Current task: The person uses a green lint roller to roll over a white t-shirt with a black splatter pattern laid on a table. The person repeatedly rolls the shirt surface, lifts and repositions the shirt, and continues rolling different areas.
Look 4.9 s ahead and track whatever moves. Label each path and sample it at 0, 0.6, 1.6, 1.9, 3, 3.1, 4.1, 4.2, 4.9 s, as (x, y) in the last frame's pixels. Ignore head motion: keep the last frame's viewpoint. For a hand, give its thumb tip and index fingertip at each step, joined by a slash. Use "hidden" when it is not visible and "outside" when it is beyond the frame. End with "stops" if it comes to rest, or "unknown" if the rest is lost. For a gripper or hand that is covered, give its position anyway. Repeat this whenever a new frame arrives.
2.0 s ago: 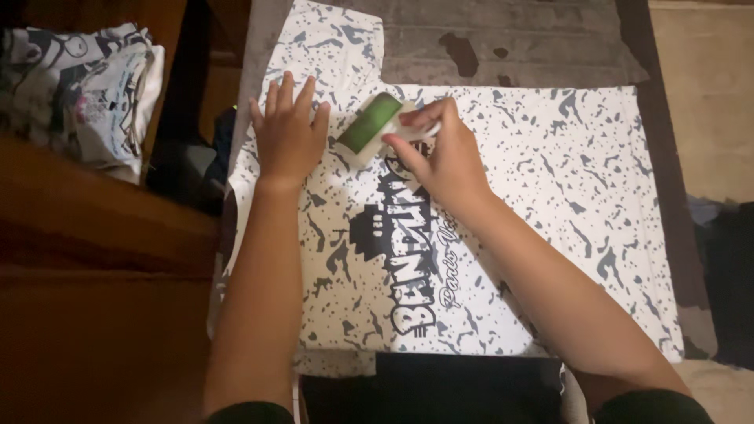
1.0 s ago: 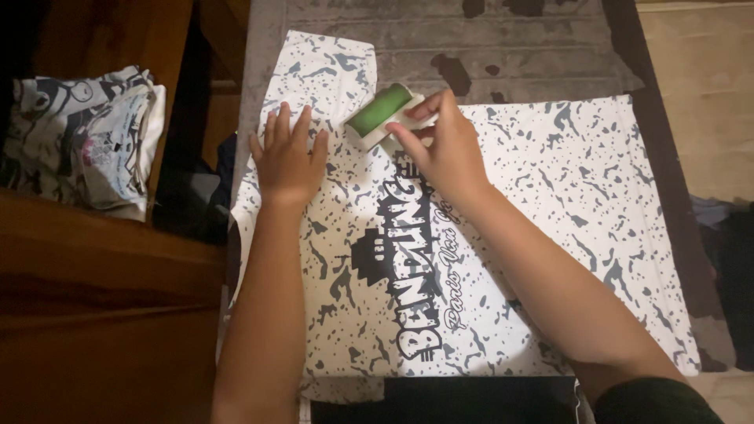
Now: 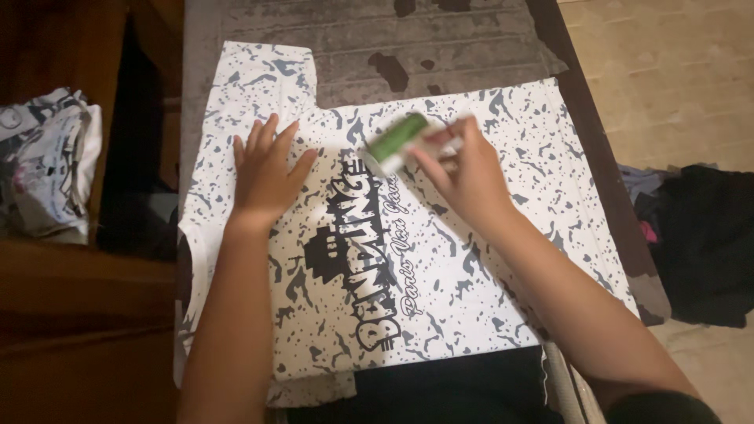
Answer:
green lint roller: (401, 144) (464, 226) (469, 176) (518, 245) (545, 242) (556, 257) (503, 227) (462, 243) (424, 257)
left hand: (315, 154)/(295, 124) (323, 158)/(310, 126) (327, 163)/(313, 134) (329, 162)/(315, 132) (327, 163)/(314, 132) (327, 163)/(314, 132) (313, 167)/(297, 142) (312, 168)/(297, 142) (303, 148)/(268, 121)
right hand: (415, 154)/(440, 142) (480, 254)/(509, 232) (485, 196)/(513, 181) (531, 269)/(572, 264) (572, 260)/(617, 255) (584, 274)/(633, 269) (555, 216)/(578, 199) (507, 224)/(523, 204) (465, 160)/(473, 140)

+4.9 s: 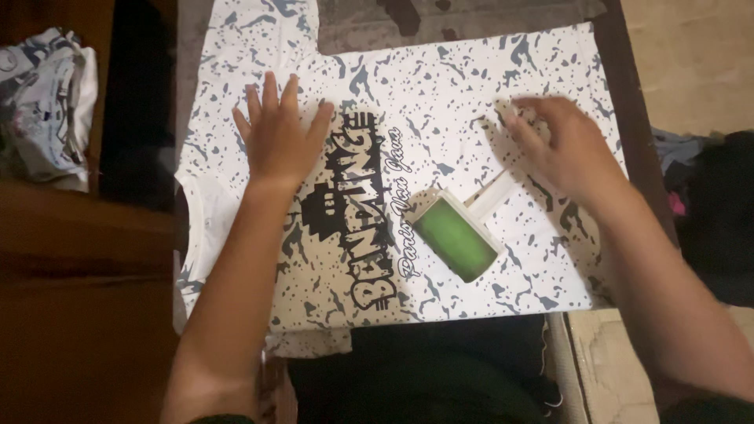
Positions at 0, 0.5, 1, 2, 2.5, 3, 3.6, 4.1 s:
green lint roller: (464, 233) (464, 233) (464, 233) (495, 154) (545, 192) (549, 209) (572, 147) (598, 238)
white splatter-pattern t-shirt: (398, 188) (384, 183) (387, 123) (374, 111) stops
left hand: (331, 110)/(292, 79) (323, 84)/(285, 43) (319, 24)/outside (402, 239)/(377, 190) (412, 248)/(386, 194) stops
right hand: (511, 127)/(519, 105) (467, 88)/(486, 46) (467, 23)/outside (530, 198)/(538, 154) (574, 242)/(599, 231) (573, 251)/(608, 256) (585, 173)/(624, 178) (627, 280)/(667, 293)

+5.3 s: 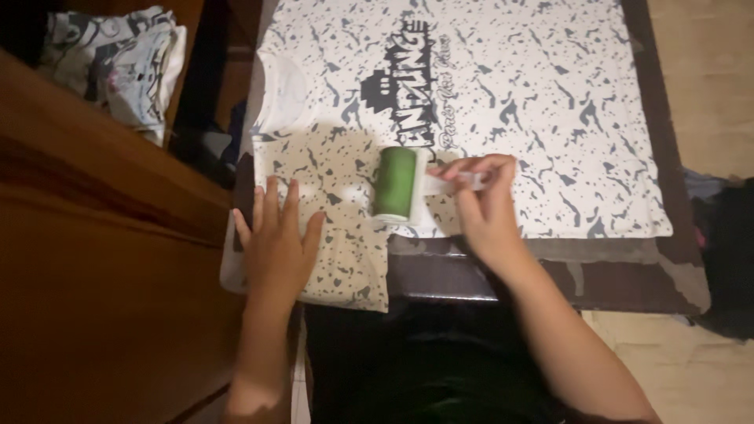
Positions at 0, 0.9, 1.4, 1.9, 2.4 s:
green lint roller: (405, 184) (319, 194) (468, 202) (263, 183) (423, 207)
left hand: (322, 216)/(294, 182) (247, 234)/(230, 200) (246, 236)/(224, 199) (234, 245)/(211, 212) (233, 239)/(211, 210)
right hand: (461, 181)/(471, 170) (369, 179)/(375, 171) (536, 196)/(556, 183) (302, 184)/(314, 172) (485, 207)/(506, 196)

